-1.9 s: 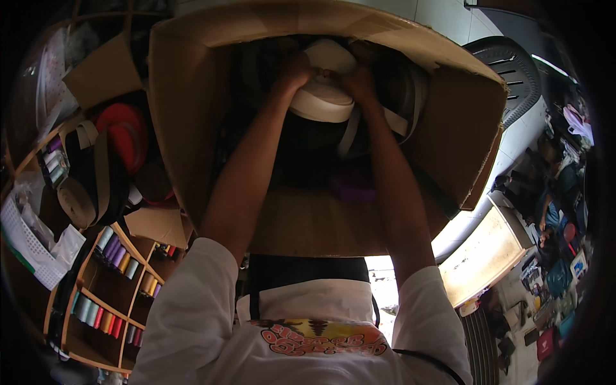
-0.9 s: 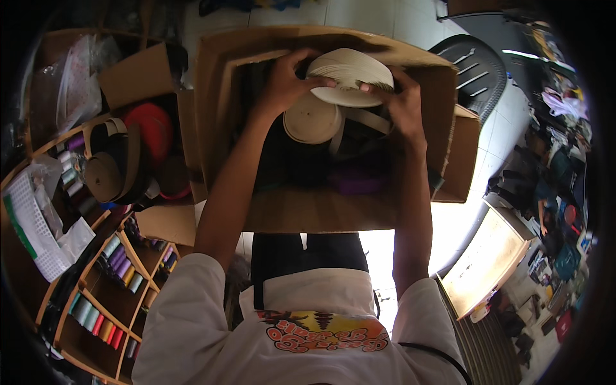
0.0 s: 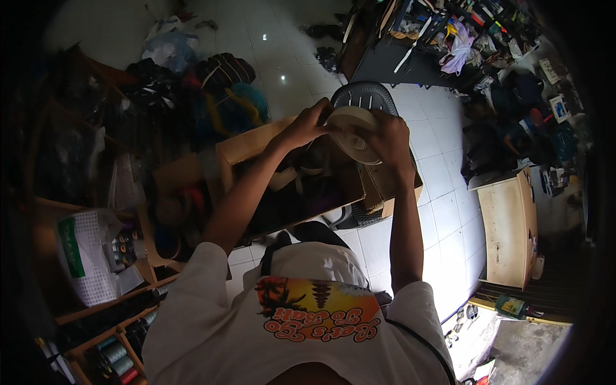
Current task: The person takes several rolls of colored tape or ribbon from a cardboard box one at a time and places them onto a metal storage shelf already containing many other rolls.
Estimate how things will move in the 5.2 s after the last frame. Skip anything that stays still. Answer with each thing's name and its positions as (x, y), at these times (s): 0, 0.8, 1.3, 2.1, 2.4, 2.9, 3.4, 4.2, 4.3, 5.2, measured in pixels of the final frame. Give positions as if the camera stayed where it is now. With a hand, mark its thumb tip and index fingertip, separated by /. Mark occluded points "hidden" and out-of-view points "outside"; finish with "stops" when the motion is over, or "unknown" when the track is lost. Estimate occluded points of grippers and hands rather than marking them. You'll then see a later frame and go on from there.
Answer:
large cream webbing roll: (356, 134) (515, 103) (528, 200) (531, 200) (536, 194) (541, 171) (529, 122) (521, 86) (521, 84) (506, 53)
left hand: (341, 132)/(334, 110) (520, 79)/(516, 45) (535, 182)/(531, 169) (533, 188)/(524, 178) (537, 174)/(531, 175) (538, 156)/(537, 156) (524, 116)/(521, 110) (516, 83)/(512, 78) (516, 81)/(512, 76) (500, 42)/(500, 40)
right hand: (358, 129)/(365, 116) (531, 114)/(539, 107) (535, 212)/(533, 207) (540, 206)/(538, 207) (542, 199)/(540, 200) (546, 174)/(544, 173) (534, 127)/(532, 129) (527, 89)/(526, 90) (526, 88)/(526, 89) (511, 53)/(511, 53)

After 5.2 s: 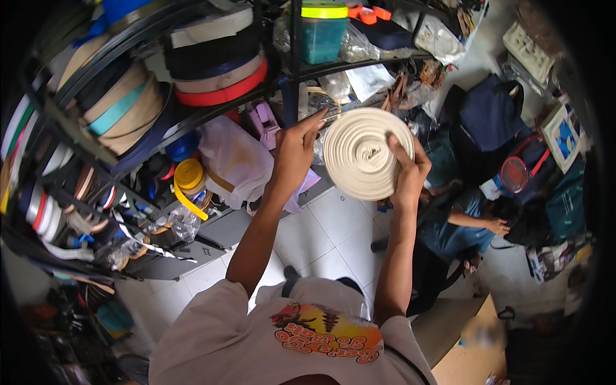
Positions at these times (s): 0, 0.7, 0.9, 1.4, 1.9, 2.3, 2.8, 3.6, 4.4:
large cream webbing roll: (369, 153) (375, 104) (388, 78) (383, 69) (370, 54) (383, 46) outside outside outside
left hand: (320, 125)/(325, 111) (356, 88)/(351, 75) (366, 72)/(353, 62) (361, 57)/(349, 48) (349, 50)/(332, 40) (361, 43)/(340, 33) outside outside outside
right hand: (393, 137)/(399, 125) (381, 90)/(378, 84) (401, 73)/(399, 70) (388, 59)/(379, 47) (388, 59)/(392, 53) (396, 44)/(394, 39) (394, 12)/outside outside outside

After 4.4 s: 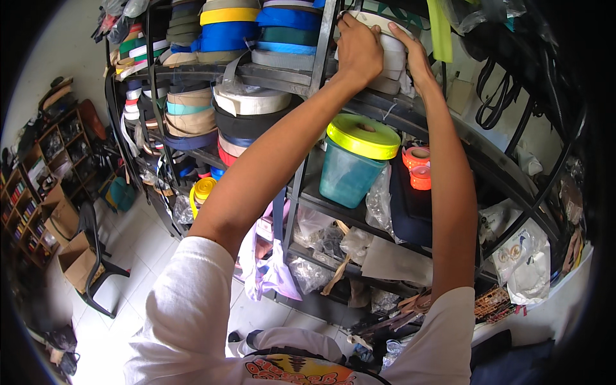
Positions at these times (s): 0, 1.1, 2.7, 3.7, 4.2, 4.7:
left hand: (379, 30)/(351, 19) (345, 138)/(334, 110) (27, 281)/(29, 281) (25, 235)/(27, 234) (35, 218)/(37, 218) (51, 213)/(53, 214)
right hand: (392, 27)/(394, 30) (400, 61)/(422, 57) (31, 277)/(31, 277) (34, 236)/(37, 235) (39, 227)/(42, 228) (53, 216)/(55, 216)

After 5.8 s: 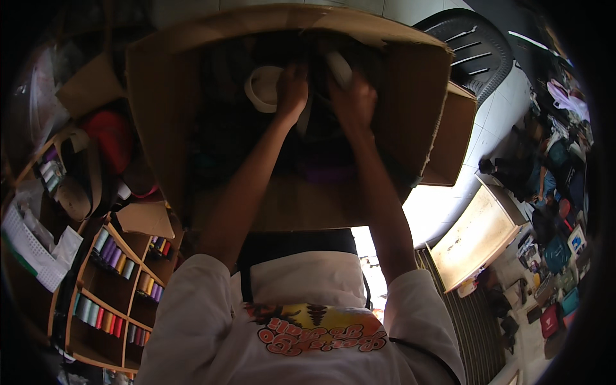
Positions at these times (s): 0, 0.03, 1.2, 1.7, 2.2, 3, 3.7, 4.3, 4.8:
grey webbing roll: (337, 69) (342, 70) (450, 348) (460, 344) (496, 316) (534, 278) (568, 229) (587, 193) hidden
left hand: (306, 68)/(308, 69) (306, 69)/(307, 70) (452, 337)/(466, 312) (468, 338)/(472, 322) (505, 307)/(505, 294) (539, 271)/(538, 264) (571, 222)/(569, 216) (588, 188)/(587, 181) unknown
right hand: (331, 78)/(347, 71) (335, 80)/(352, 73) (458, 336)/(467, 319) (463, 338)/(471, 327) (497, 315)/(500, 306) (534, 276)/(536, 269) (570, 227)/(572, 222) (583, 197)/(583, 194) unknown

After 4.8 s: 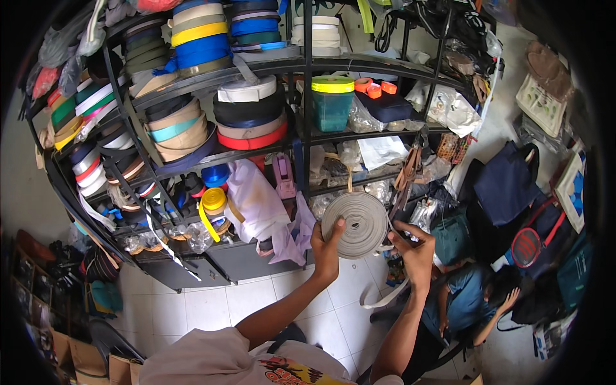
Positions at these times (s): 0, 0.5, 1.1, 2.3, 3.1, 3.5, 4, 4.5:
grey webbing roll: (355, 225) (366, 136) (387, 72) (391, 49) (379, 39) (368, 24) (319, 9) (315, 8)
left hand: (339, 221)/(336, 218) (368, 166)/(358, 165) (385, 67)/(376, 70) (384, 38)/(375, 41) (375, 32)/(360, 36) (377, 25)/(352, 30) (345, 37)/(322, 18) (342, 37)/(319, 17)
right hand: (389, 237)/(396, 223) (390, 170)/(399, 164) (412, 83)/(414, 78) (408, 46)/(402, 43) (397, 36)/(394, 35) (383, 29)/(377, 28) (329, 1)/(327, 5) (325, 2)/(320, 7)

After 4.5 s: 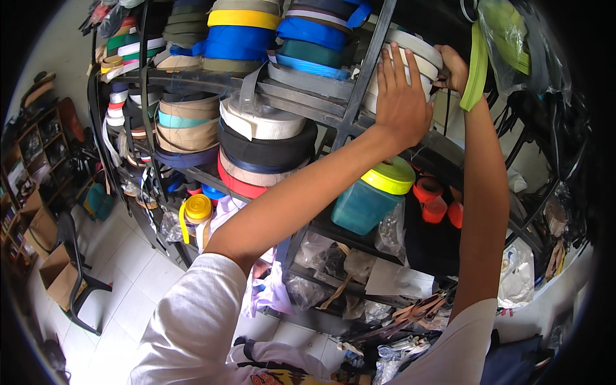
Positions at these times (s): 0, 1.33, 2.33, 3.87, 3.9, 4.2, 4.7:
grey webbing roll: (416, 47) outside hidden hidden hidden hidden hidden
left hand: (431, 103)/(404, 53) (80, 282)/(92, 286) unknown
right hand: (432, 44)/(425, 51) (184, 254)/(192, 249) (29, 298)/(30, 299) (17, 239)/(19, 240) (18, 238)/(20, 239) (22, 230)/(24, 231) (45, 234)/(47, 233)

